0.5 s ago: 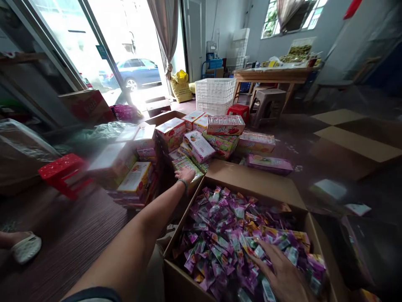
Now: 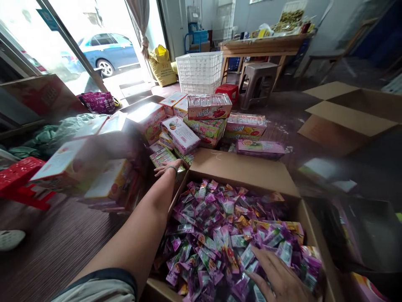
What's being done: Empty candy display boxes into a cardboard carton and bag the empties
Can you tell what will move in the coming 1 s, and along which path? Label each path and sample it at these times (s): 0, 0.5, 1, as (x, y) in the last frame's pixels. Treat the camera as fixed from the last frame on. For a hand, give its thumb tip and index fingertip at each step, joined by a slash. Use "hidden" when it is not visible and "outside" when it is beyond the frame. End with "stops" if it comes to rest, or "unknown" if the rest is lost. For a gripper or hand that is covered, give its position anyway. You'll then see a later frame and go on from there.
green and pink candy display box: (165, 158) (157, 167) (240, 279)
right hand: (251, 269)/(248, 246) (247, 263)/(240, 246) (286, 290)/(257, 244)

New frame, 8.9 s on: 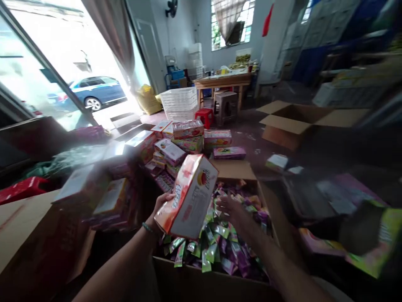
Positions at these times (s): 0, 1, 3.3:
orange and white candy display box: (188, 196) (199, 213) (208, 194)
left hand: (173, 197)/(186, 194) (186, 198)/(196, 198) (195, 195)/(198, 189)
right hand: (226, 195)/(222, 199) (220, 204)/(214, 202) (208, 219)/(230, 191)

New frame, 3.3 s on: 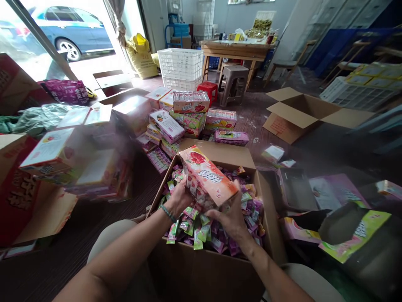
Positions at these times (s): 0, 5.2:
left hand: (193, 178)/(197, 172) (190, 204)/(191, 193)
right hand: (209, 206)/(233, 179) (203, 245)/(207, 216)

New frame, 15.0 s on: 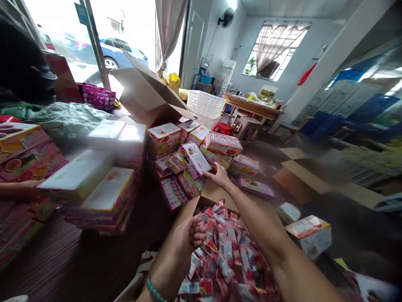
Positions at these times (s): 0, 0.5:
left hand: (199, 218)/(204, 221) (185, 218)/(190, 220)
right hand: (204, 172)/(215, 163) (191, 172)/(203, 163)

